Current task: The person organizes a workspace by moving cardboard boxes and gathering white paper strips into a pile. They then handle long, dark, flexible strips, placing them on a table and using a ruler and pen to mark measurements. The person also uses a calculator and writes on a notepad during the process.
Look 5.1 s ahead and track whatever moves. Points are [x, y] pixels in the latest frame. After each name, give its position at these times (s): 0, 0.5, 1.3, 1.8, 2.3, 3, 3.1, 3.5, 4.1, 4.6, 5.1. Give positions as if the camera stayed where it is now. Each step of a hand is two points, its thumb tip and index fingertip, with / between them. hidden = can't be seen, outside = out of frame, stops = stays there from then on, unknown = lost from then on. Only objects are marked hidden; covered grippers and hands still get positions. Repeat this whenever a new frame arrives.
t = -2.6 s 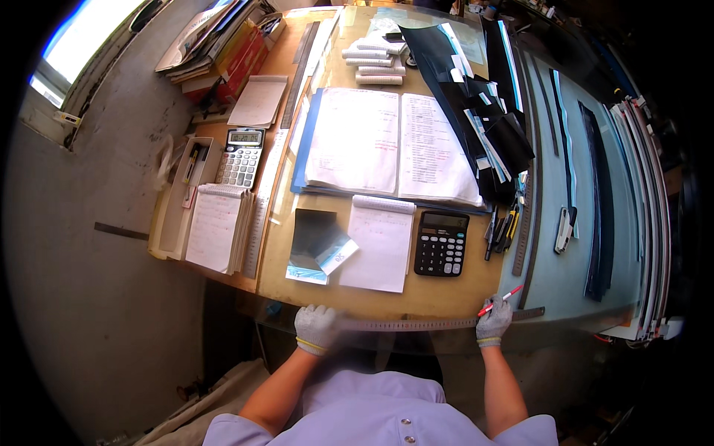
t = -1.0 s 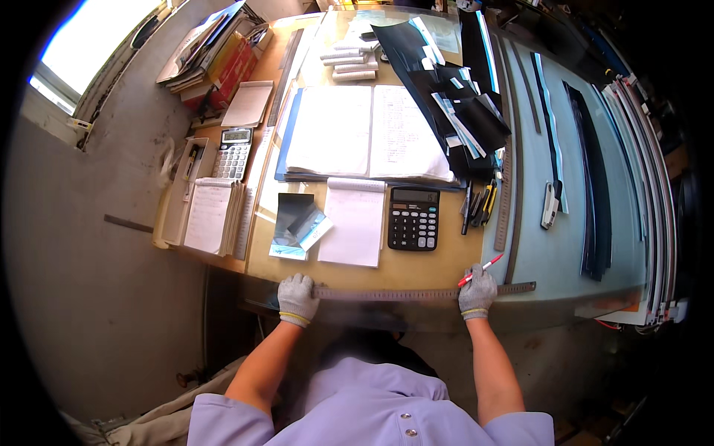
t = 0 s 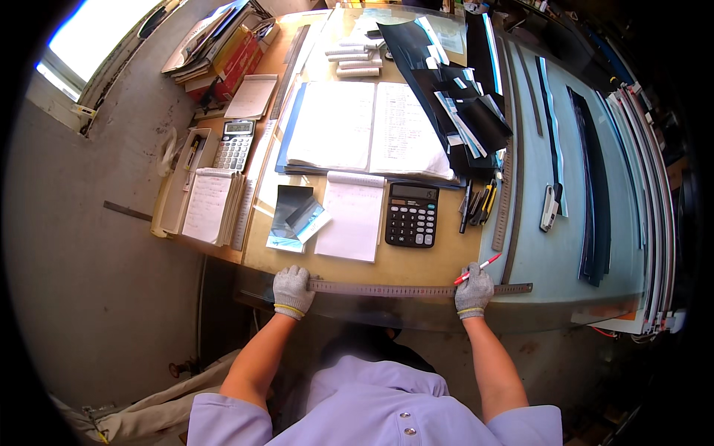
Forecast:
red and white pen: [477, 270] [478, 269] [478, 269] [473, 274] [494, 296] [605, 309] [607, 293] [603, 270] [611, 271] [629, 261] [613, 269]
steel ruler: [407, 291] [407, 291] [408, 291] [427, 294] [514, 313] [613, 290] [615, 280] [608, 249] [618, 249] [629, 256] [635, 260]
stack of long dark film strips: [595, 184] [595, 184] [595, 184] [595, 184] [595, 184] [595, 184] [595, 184] [595, 184] [599, 188] [605, 197] [607, 203]
left hand: [316, 278]/[306, 280] [314, 279]/[306, 280] [314, 279]/[306, 279] [308, 277]/[299, 280] [382, 268]/[372, 277] [574, 251]/[563, 235] [573, 248]/[561, 234] [569, 252]/[563, 251] [589, 233]/[584, 233] [602, 238]/[597, 235] [594, 242]/[585, 238]
right hand: [465, 271]/[470, 272] [465, 271]/[470, 271] [465, 271]/[470, 272] [460, 276]/[465, 274] [484, 314]/[489, 306] [600, 308]/[603, 308] [603, 293]/[604, 292] [597, 270]/[600, 267] [608, 270]/[608, 269] [622, 259]/[626, 260] [608, 268]/[610, 266]

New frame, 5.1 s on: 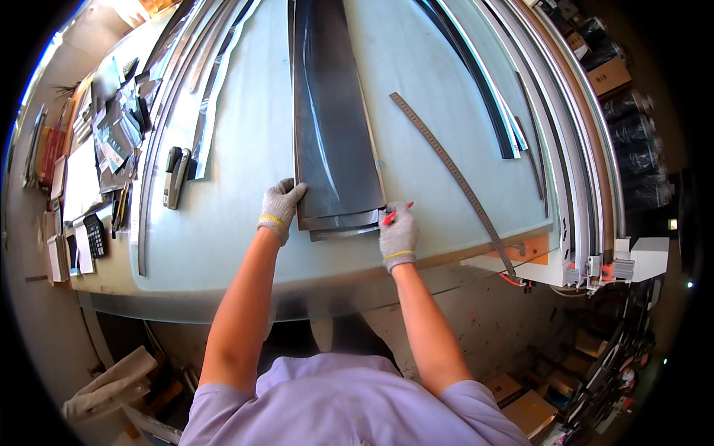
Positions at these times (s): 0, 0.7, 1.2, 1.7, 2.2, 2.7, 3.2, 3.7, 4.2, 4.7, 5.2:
red and white pen: [398, 213] [413, 198] [451, 219] [459, 263] [521, 352] [577, 402] [662, 152] [404, 195] [482, 228] [361, 214] [310, 147]
stack of long dark film strips: [332, 111] [309, 107] [280, 114] [275, 114] [272, 116] [272, 116] [272, 116] [269, 120] [276, 116] [299, 114] [245, 208]
long dark film strip: hidden [352, 114] [365, 119] [379, 142] [436, 197] [507, 268] [386, 77] [276, 124] [281, 120] [301, 120] [244, 213]
left hand: [306, 185]/[302, 181] [273, 177]/[278, 161] [260, 236]/[258, 215] [241, 227]/[240, 209] [361, 157]/[377, 118] [450, 188]/[453, 178] [211, 146]/[214, 141] [245, 183]/[247, 184] [252, 175]/[238, 176] [286, 165]/[275, 164] [189, 317]/[185, 309]
right hand: [380, 214]/[387, 210] [390, 192]/[401, 194] [437, 216]/[437, 218] [446, 258]/[448, 255] [511, 339]/[513, 337] [581, 391]/[585, 388] [655, 141]/[665, 137] [387, 200]/[398, 187] [467, 225]/[484, 216] [347, 227]/[349, 216] [306, 176]/[289, 141]

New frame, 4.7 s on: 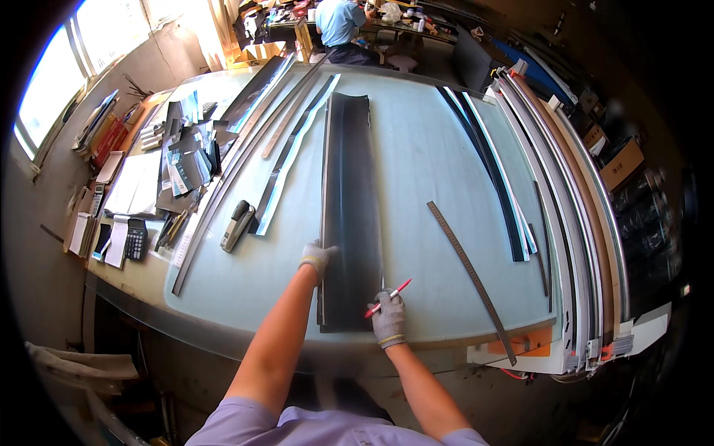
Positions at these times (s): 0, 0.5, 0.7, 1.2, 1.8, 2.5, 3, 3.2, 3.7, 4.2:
red and white pen: [388, 299] [357, 236] [327, 214] [416, 292] [420, 316] [430, 319] [430, 317] [428, 315] [426, 318] [397, 284]
steel ruler: [288, 115] [288, 115] [288, 115] [288, 115] [288, 115] [263, 146] [219, 243] [220, 240] [223, 236] [248, 183]
stack of long dark film strips: [349, 206] [289, 273] [282, 295] [296, 223] [396, 231] [410, 233] [406, 232] [405, 230] [405, 232] [383, 214]
long dark film strip: [353, 212] [293, 276] [284, 295] [293, 222] [393, 230] [404, 230] [400, 231] [399, 229] [399, 230] [379, 213]
left hand: [333, 247]/[322, 243] [212, 346]/[210, 338] [186, 364]/[187, 357] [205, 156]/[212, 145] [271, 196]/[269, 186] [223, 222]/[235, 208] [194, 354]/[187, 344] [186, 349]/[185, 339] [187, 339]/[185, 331] [273, 295]/[273, 273]
right hand: [374, 308]/[379, 299] [349, 259]/[343, 228] [334, 235]/[314, 210] [400, 301]/[409, 294] [402, 314]/[412, 313] [415, 321]/[426, 313] [413, 320]/[427, 309] [410, 318]/[419, 311] [409, 319]/[418, 313] [382, 281]/[391, 282]

